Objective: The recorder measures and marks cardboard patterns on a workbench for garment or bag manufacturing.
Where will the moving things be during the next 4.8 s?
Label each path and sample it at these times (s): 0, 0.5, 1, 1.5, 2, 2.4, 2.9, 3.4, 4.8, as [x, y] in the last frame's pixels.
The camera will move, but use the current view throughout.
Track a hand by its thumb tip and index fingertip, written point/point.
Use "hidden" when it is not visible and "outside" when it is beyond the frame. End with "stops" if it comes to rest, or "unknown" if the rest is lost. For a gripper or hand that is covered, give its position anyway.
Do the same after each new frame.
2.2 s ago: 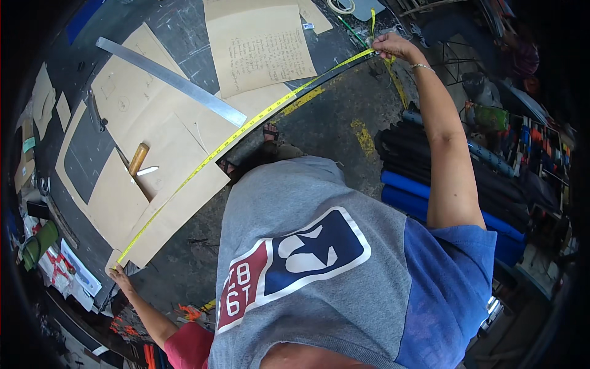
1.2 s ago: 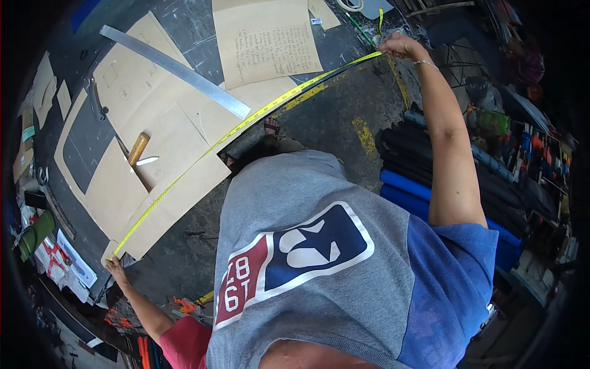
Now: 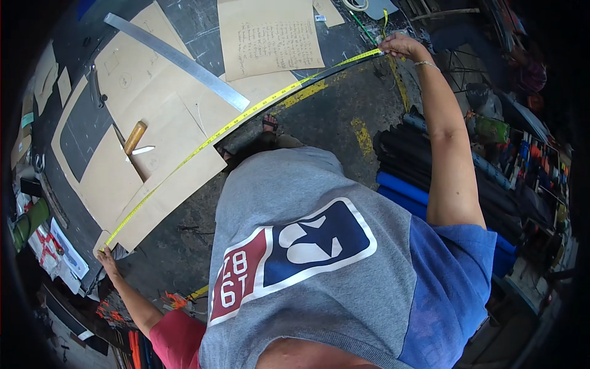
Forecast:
yellow measuring tape: [242, 116] [219, 130] [232, 121] [239, 118] [238, 108] [241, 110] [242, 111] [243, 111] [207, 137]
left hand: [106, 242]/[99, 244] [110, 242]/[106, 232] [109, 232]/[105, 222] [108, 235]/[103, 226] [110, 236]/[101, 234] [107, 236]/[99, 240] [110, 240]/[103, 234] [109, 232]/[99, 234] [116, 240]/[114, 235]
right hand: [381, 48]/[385, 49] [386, 42]/[393, 47] [391, 46]/[389, 46] [386, 45]/[384, 46] [384, 41]/[385, 41] [389, 42]/[393, 41] [390, 48]/[390, 49] [381, 46]/[387, 48] [242, 112]/[238, 104]

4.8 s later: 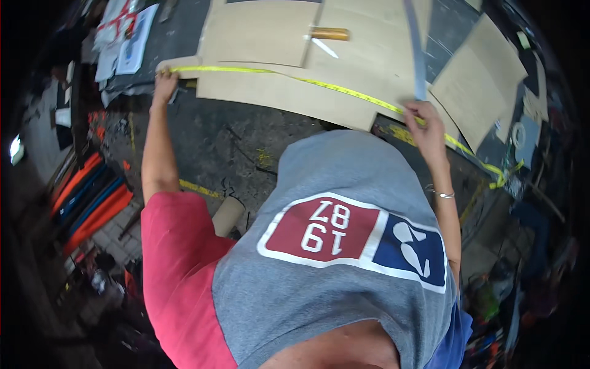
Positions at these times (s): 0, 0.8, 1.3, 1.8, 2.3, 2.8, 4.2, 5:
yellow measuring tape: [355, 93] [315, 80] [336, 87] [351, 93] [385, 105] [390, 106] [395, 106] [398, 107]
right hand: [411, 113]/[413, 106] [384, 102]/[383, 95] [407, 111]/[405, 105] [449, 137]/[447, 138] [488, 167]/[487, 171] [498, 170]/[497, 169] [499, 170]/[500, 173] [501, 173]/[501, 176]

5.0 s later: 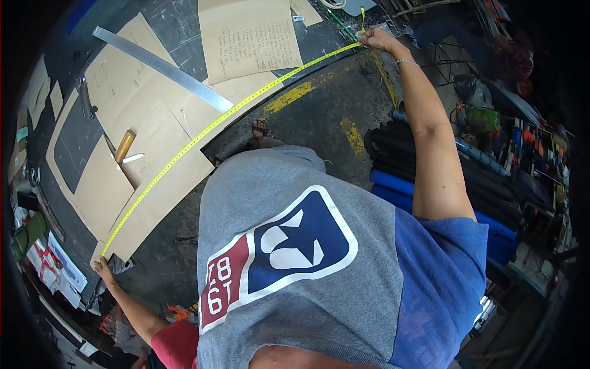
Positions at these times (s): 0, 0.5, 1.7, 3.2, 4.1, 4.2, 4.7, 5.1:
yellow measuring tape: [229, 113] [229, 113] [207, 133] [187, 146] [201, 134] [200, 134] [205, 129] [207, 133]
right hand: [361, 40]/[365, 42] [365, 39]/[374, 45] [368, 34]/[370, 42] [372, 21]/[376, 19] [367, 31]/[370, 30] [364, 28]/[370, 23] [239, 103]/[232, 95] [239, 109]/[236, 103]

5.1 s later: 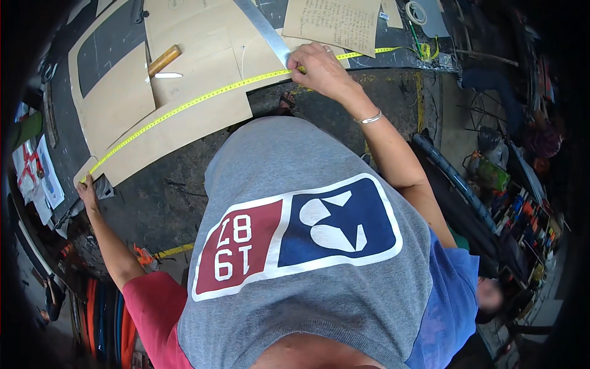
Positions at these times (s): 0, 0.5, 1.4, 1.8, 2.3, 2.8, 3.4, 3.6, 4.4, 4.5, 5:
yellow measuring tape: [249, 81] [248, 86] [202, 102] [212, 97] [235, 90] [233, 91] [231, 89] [216, 99] [205, 104] [202, 106] [238, 90]
left hand: [90, 175]/[87, 166] [88, 183]/[88, 173] [98, 164]/[85, 176] [104, 164]/[88, 170] [99, 169]/[84, 177] [97, 171]/[83, 178] [91, 177]/[80, 179] [94, 177]/[83, 179] [98, 170]/[87, 172] [98, 171]/[86, 174] [80, 148]/[67, 161]
right hand: [300, 69]/[299, 62] [316, 71]/[318, 67] [333, 60]/[338, 59] [347, 59]/[349, 60] [324, 68]/[331, 64] [323, 71]/[330, 66] [329, 64]/[335, 62] [333, 67]/[338, 65] [340, 64]/[344, 62] stops

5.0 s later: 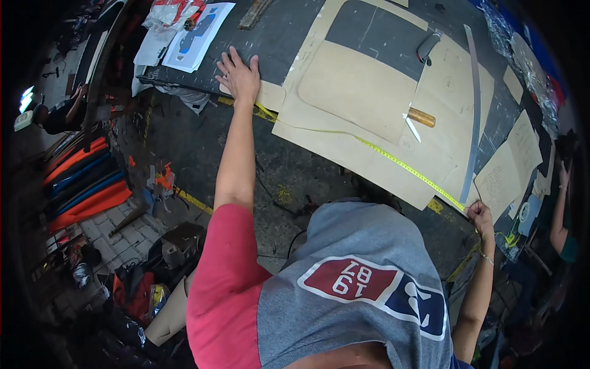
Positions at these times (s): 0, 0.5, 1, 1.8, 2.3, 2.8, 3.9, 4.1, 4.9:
yellow measuring tape: [398, 161] [391, 158] [394, 159] [395, 158] [389, 151] [390, 154] [394, 156] stops
left hand: [259, 57]/[233, 48] [266, 36]/[232, 26] [272, 77]/[259, 69] [264, 115]/[270, 102] [270, 105]/[267, 89] [259, 89]/[252, 75] [265, 89]/[263, 87] [285, 105]/[276, 91] [284, 105]/[277, 90]

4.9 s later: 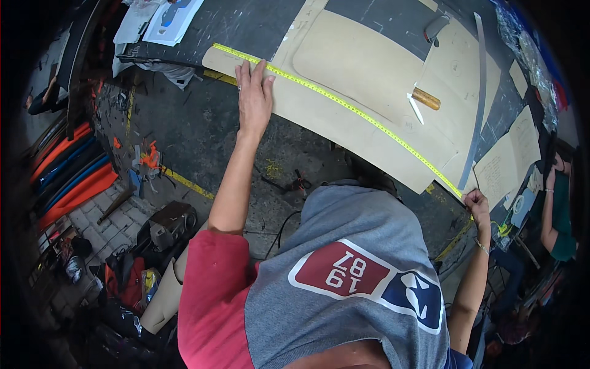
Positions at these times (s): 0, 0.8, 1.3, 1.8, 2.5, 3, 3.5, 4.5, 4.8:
yellow measuring tape: [395, 137] [395, 138] [404, 143] [408, 150] [385, 138] [372, 125] [380, 135] [413, 148] [469, 207]
worn flat metal bar: outside outside outside outside outside outside [252, 22] [276, 7] hidden
left hand: [274, 77]/[266, 61] [271, 76]/[270, 63] [274, 76]/[273, 69] [273, 73]/[250, 61] [280, 79]/[255, 67] [286, 74]/[260, 62] [286, 75]/[255, 65] [270, 62]/[259, 64] [484, 133]/[476, 124]
right hand: [467, 196]/[471, 200] [467, 197]/[472, 201] [472, 203]/[475, 206] [460, 197]/[465, 201] [388, 54]/[391, 51] outside [265, 43]/[243, 37] [424, 218]/[424, 214] [440, 226]/[441, 220]

